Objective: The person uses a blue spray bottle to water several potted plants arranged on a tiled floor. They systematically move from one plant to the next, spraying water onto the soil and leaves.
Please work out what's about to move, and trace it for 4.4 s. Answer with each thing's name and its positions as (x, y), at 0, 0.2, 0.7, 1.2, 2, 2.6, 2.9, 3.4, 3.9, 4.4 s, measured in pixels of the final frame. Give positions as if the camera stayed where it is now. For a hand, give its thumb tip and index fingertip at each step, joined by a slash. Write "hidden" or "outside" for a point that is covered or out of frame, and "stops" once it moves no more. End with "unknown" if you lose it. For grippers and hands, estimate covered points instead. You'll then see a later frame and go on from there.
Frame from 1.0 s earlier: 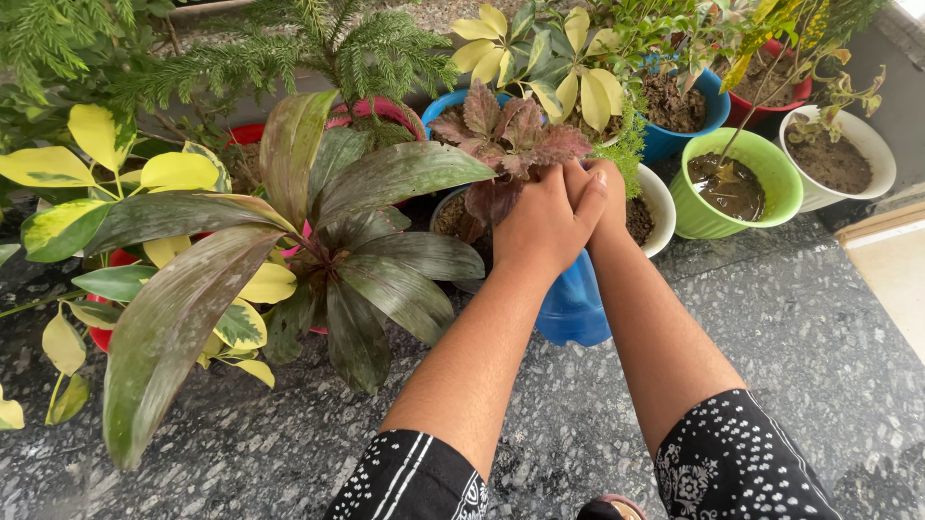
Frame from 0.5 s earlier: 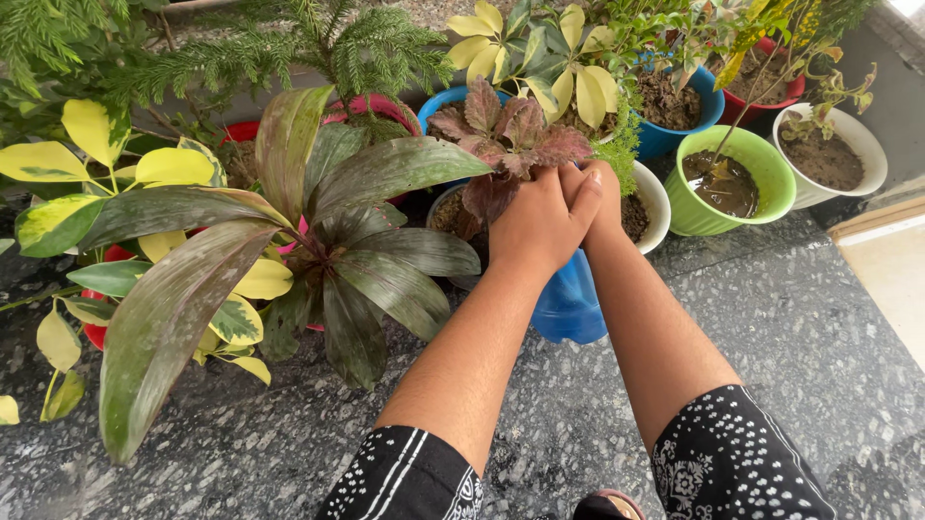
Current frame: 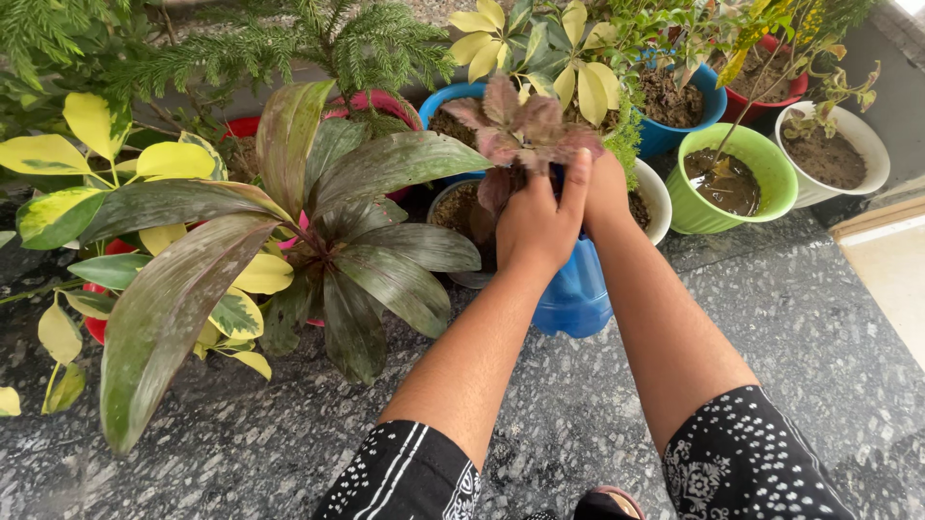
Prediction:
blue spray bottle: (571, 274) (572, 263) (578, 266) (553, 283) (564, 259) (537, 294) (513, 301) (500, 291) (474, 289) (478, 270)
white pot with feathery green fern: (640, 207) (640, 207) (640, 207) (640, 207) (630, 179) (624, 203) stops
grey pot with reddish coleus plant: (468, 225) (468, 225) (468, 225) (468, 225) (468, 225) (468, 225) (472, 229) (503, 221) (516, 215) (501, 245)
left hand: (583, 161)/(546, 165) (566, 138)/(556, 169) (594, 157)/(566, 187) (580, 165)/(583, 208) (542, 173)/(548, 224) (553, 261)/(549, 307) (530, 281)/(525, 324) (520, 282)/(517, 318) (484, 269)/(486, 304) (471, 155)/(461, 158)
right hand: (568, 151)/(567, 162) (581, 142)/(578, 155) (599, 149)/(585, 185) (684, 163)/(659, 177) (659, 232)/(650, 242) (606, 273)/(594, 291) (525, 224)/(534, 239) (557, 200)/(557, 190) (551, 219)/(553, 195) (507, 155)/(504, 208)

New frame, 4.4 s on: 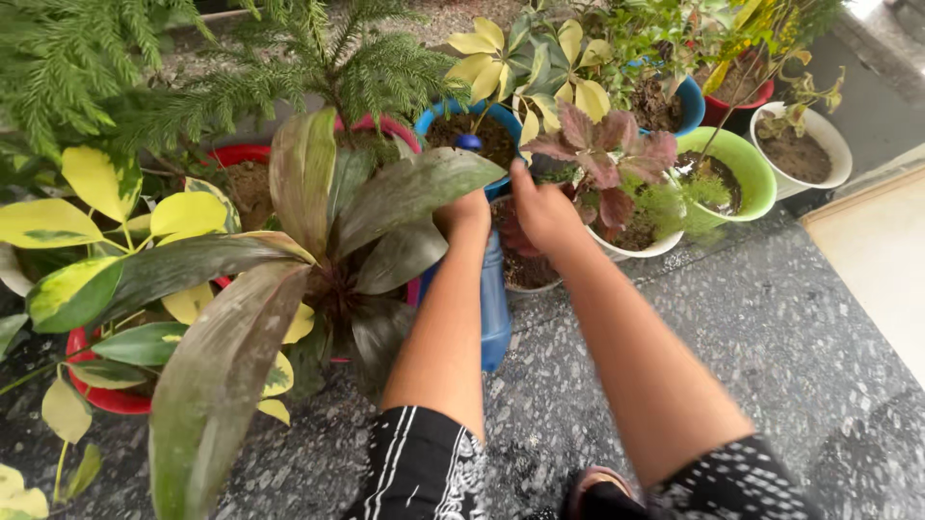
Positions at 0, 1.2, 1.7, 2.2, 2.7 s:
blue spray bottle: (486, 282) (444, 272) stops
left hand: (473, 166)/(460, 169) (488, 154)/(461, 191) (495, 164)/(481, 211) (493, 169)/(472, 203) (488, 171)/(471, 192)
right hand: (518, 166)/(514, 219) (481, 162)/(473, 191) stops

